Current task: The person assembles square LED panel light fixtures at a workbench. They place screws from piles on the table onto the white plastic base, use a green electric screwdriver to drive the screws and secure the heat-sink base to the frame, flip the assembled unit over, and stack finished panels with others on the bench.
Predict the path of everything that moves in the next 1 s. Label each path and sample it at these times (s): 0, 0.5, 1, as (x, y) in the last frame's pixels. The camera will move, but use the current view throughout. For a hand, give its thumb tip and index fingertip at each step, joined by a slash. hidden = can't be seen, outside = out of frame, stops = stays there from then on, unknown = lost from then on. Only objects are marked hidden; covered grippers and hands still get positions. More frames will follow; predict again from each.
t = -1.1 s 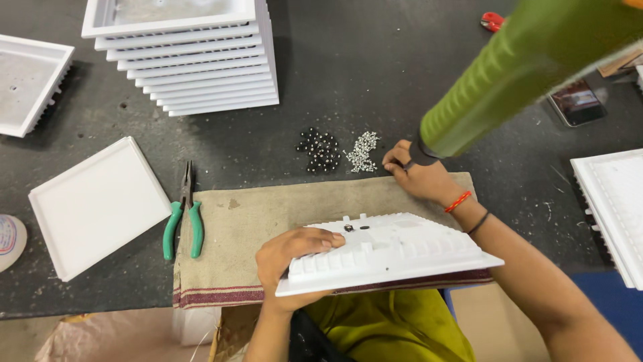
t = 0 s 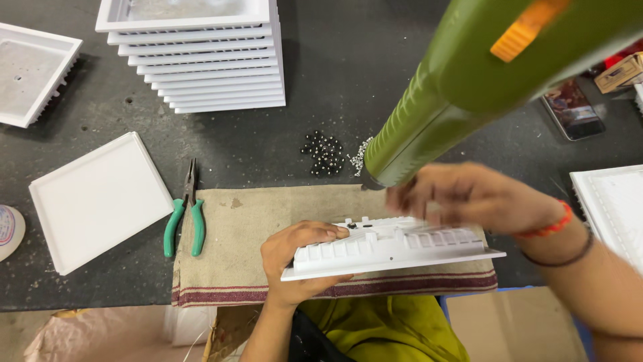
right hand: (427, 209)/(418, 212) (401, 259)/(405, 261) (399, 254)/(400, 248)

